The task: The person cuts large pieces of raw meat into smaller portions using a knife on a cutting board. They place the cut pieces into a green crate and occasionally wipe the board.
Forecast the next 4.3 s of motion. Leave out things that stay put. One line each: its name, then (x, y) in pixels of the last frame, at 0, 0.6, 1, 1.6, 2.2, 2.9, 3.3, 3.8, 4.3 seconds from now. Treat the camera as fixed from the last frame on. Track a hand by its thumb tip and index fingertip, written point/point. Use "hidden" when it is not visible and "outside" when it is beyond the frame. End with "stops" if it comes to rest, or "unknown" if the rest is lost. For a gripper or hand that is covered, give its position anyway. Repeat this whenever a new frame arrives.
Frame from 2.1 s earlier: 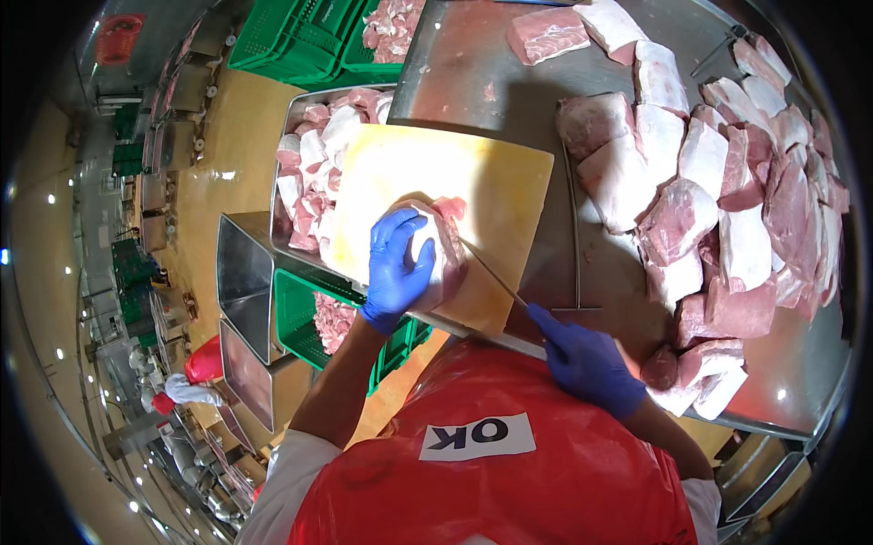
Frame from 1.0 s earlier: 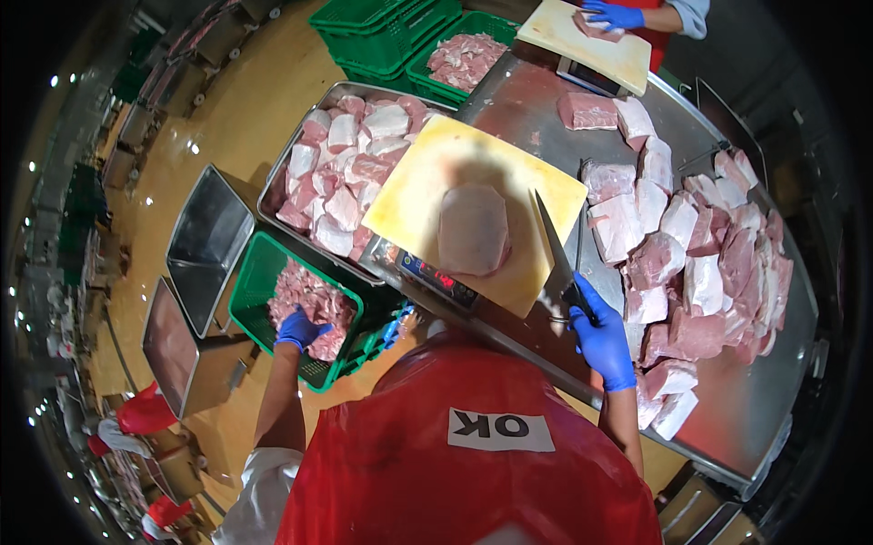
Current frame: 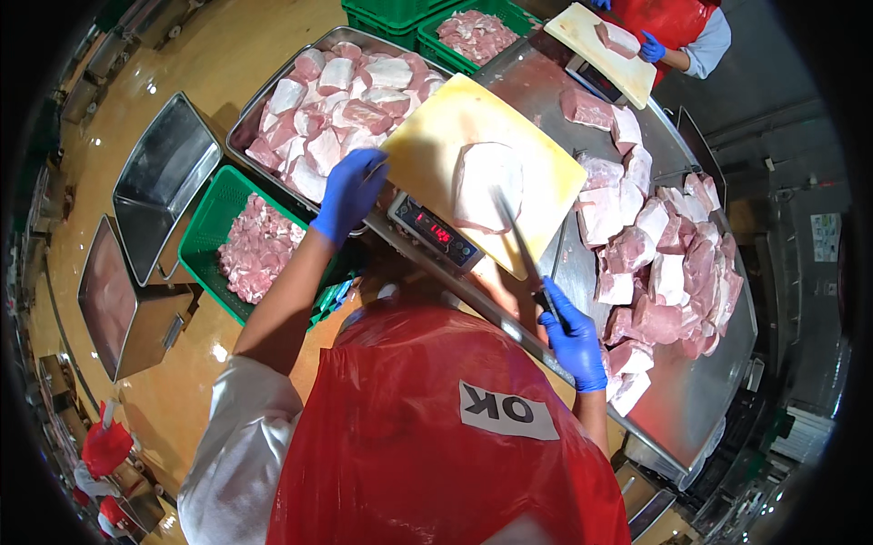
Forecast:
black-handled butcher knife: (529, 263) (484, 246) (476, 233) (497, 245) (562, 275) (595, 273) (581, 284) (548, 252) (533, 223)
fat-capped pork loin piece: (487, 187) (490, 197) (496, 194) (491, 185) (491, 185) (491, 185) (495, 192) (493, 165) (477, 168)
left hand: (387, 171)/(386, 156) (497, 199)/(505, 188) (499, 199)/(509, 187) (461, 149)/(458, 129) (447, 235)/(448, 227) (395, 201)/(400, 164) (485, 209)/(524, 206) (501, 188)/(503, 146) (504, 187)/(515, 169)
right hand: (546, 314)/(550, 277) (504, 276)/(489, 238) (493, 277)/(484, 235) (517, 285)/(504, 251) (601, 315)/(583, 287) (578, 318)/(599, 294) (565, 327)/(583, 307) (541, 303)/(556, 268) (536, 273)/(542, 237)

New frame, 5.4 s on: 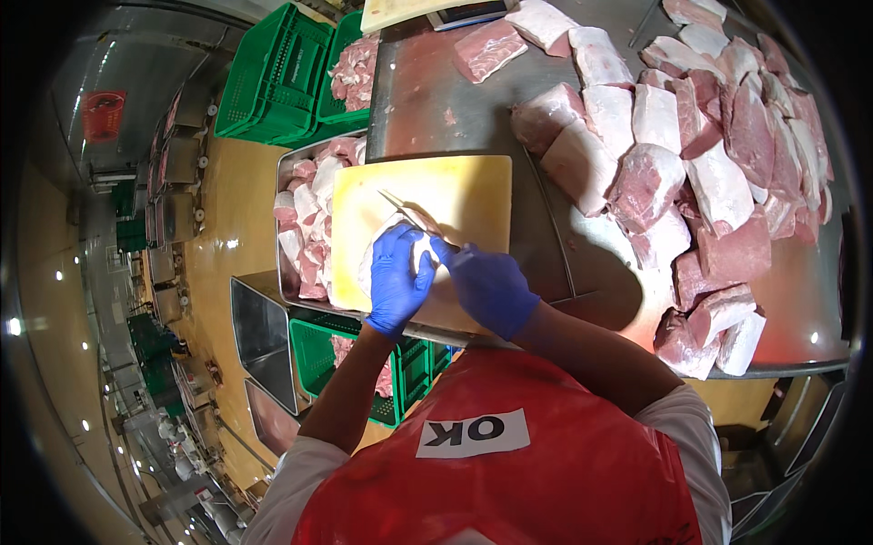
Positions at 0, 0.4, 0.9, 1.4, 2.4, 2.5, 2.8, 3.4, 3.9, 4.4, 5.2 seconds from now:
black-handled butcher knife: (431, 232) (452, 248) (496, 271) (456, 242) (495, 279) (499, 283) (606, 289) (632, 333) (597, 337) (583, 287) (619, 296)
thin pork sliver: hidden hidden hidden hidden (435, 232) (437, 236) (454, 225) hidden hidden hidden hidden
left hand: (430, 256)/(420, 235) (429, 258)/(418, 235) (412, 290)/(411, 243) (441, 261)/(421, 229) (428, 253)/(416, 230) (424, 250)/(412, 229) (453, 220)/(444, 203) (516, 254)/(509, 248) (431, 337)/(429, 327) (295, 422)/(298, 423) (407, 356)/(391, 342)
right hand: (467, 280)/(444, 240) (486, 300)/(464, 257) (537, 323)/(518, 281) (510, 271)/(472, 244) (537, 326)/(518, 293) (547, 332)/(528, 300) (626, 347)/(625, 305) (628, 387)/(643, 350) (596, 391)/(614, 354) (598, 335)/(604, 290) (629, 345)/(636, 305)

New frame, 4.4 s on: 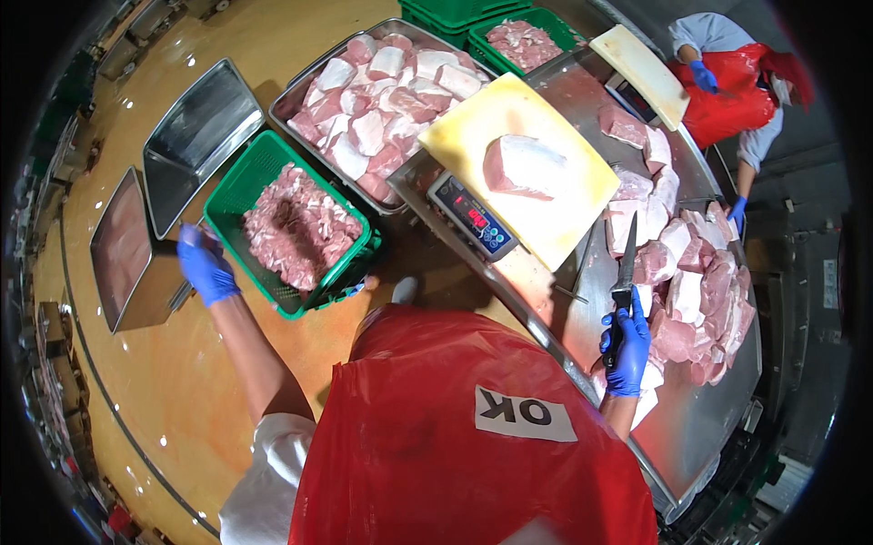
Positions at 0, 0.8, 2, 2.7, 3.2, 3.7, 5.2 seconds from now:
black-handled butcher knife: (625, 277) (626, 301) (576, 261) (575, 247) (608, 248) (602, 256) (572, 193)
left hand: (194, 231)/(196, 233) (374, 251)/(357, 228) (482, 137)/(487, 124) (547, 181)/(536, 133) (502, 156)/(526, 129) (529, 186)/(516, 140) (540, 184)/(539, 163)
right hand: (621, 311)/(630, 288) (619, 337)/(628, 316) (575, 304)/(580, 285) (576, 283)/(578, 268) (610, 281)/(609, 264) (600, 296)/(602, 274) (585, 236)/(578, 200)

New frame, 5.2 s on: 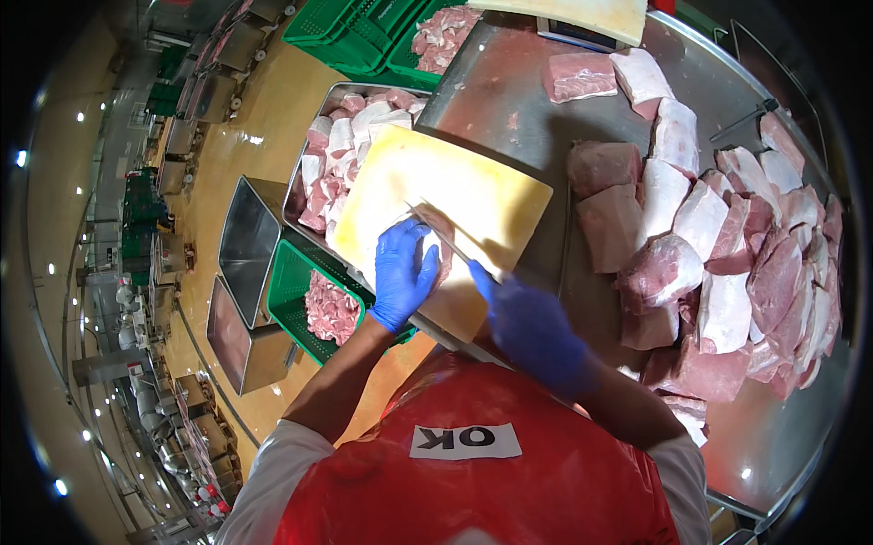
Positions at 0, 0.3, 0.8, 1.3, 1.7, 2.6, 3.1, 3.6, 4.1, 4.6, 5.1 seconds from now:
black-handled butcher knife: (461, 255) (475, 266) (495, 286) (512, 271) (565, 275) (562, 287) (591, 310) (600, 309) (583, 307) (574, 307) (572, 304)
fat-capped pork loin piece: (420, 251) (421, 248) (419, 253) (416, 254) (400, 262) (400, 262) (409, 263) (403, 282) stops
thin pink meat slice: hidden hidden (464, 253) (491, 233) (490, 237) hidden hidden hidden hidden hidden hidden
left hand: (435, 250)/(425, 229) (432, 251)/(423, 229) (431, 250)/(421, 228) (412, 243)/(401, 226) (476, 267)/(470, 244) (314, 320)/(297, 307) (414, 248)/(374, 208) (419, 268)/(405, 186) (378, 259)/(331, 193) (387, 266)/(348, 203) (385, 261)/(349, 203)
right hand: (494, 299)/(473, 259) (502, 309)/(484, 269) (524, 337)/(511, 300) (542, 315)/(535, 277) (595, 321)/(575, 289) (584, 344)/(572, 312) (600, 357)/(590, 327) (607, 358)/(602, 326) (595, 356)/(589, 324) (587, 357)/(581, 326) (586, 356)/(579, 326)

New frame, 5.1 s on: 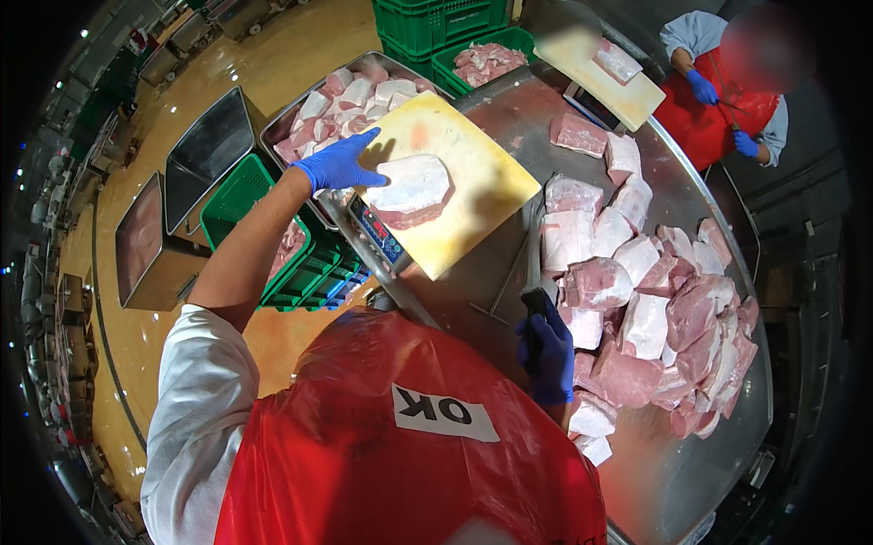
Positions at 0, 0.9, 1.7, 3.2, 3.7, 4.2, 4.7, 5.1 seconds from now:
black-handled butcher knife: (533, 272) (530, 281) (490, 253) (497, 246) (478, 218) (466, 209) (455, 193) (451, 202)
fat-capped pork loin piece: (408, 191) (416, 190) (418, 190) (421, 191) (426, 193) (423, 196) stops
left hand: (386, 184)/(373, 129) (423, 211)/(416, 151) (409, 182)/(382, 162) (419, 186)/(417, 168) (432, 175)/(438, 161) (434, 182)/(437, 166) stops
right hand: (537, 318)/(532, 295) (523, 317)/(519, 294) (490, 303)/(503, 273) (496, 300)/(502, 275) (485, 267)/(489, 232) (472, 258)/(471, 220) (453, 236)/(456, 205) (445, 260)/(455, 225)

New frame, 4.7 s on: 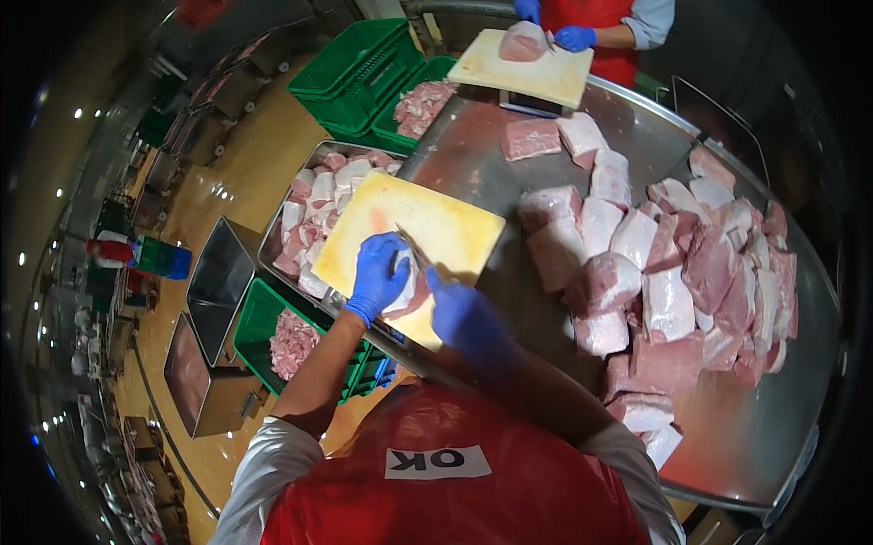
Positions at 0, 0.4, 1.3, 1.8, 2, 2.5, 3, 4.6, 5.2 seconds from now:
black-handled butcher knife: (424, 264) (425, 274) (426, 281) (443, 312) (474, 349) (530, 349) (487, 333) (516, 308) (492, 303)
narrow strip of pork: hidden hidden hidden (421, 263) (421, 263) (426, 245) (416, 230) (432, 223) hidden
left hand: (403, 263)/(400, 246) (399, 262)/(397, 247) (395, 265)/(401, 255) (392, 263)/(397, 255) (406, 258)/(405, 244) (422, 255)/(417, 245) (407, 227)/(405, 226) (434, 223)/(428, 223) (269, 316)/(268, 313)
right hand: (439, 305)/(430, 274) (441, 328)/(437, 293) (433, 316)/(432, 288) (458, 368)/(460, 332) (491, 394)/(493, 358) (535, 388)/(544, 356) (508, 375)/(506, 342) (534, 351)/(534, 319) (521, 353)/(514, 316)

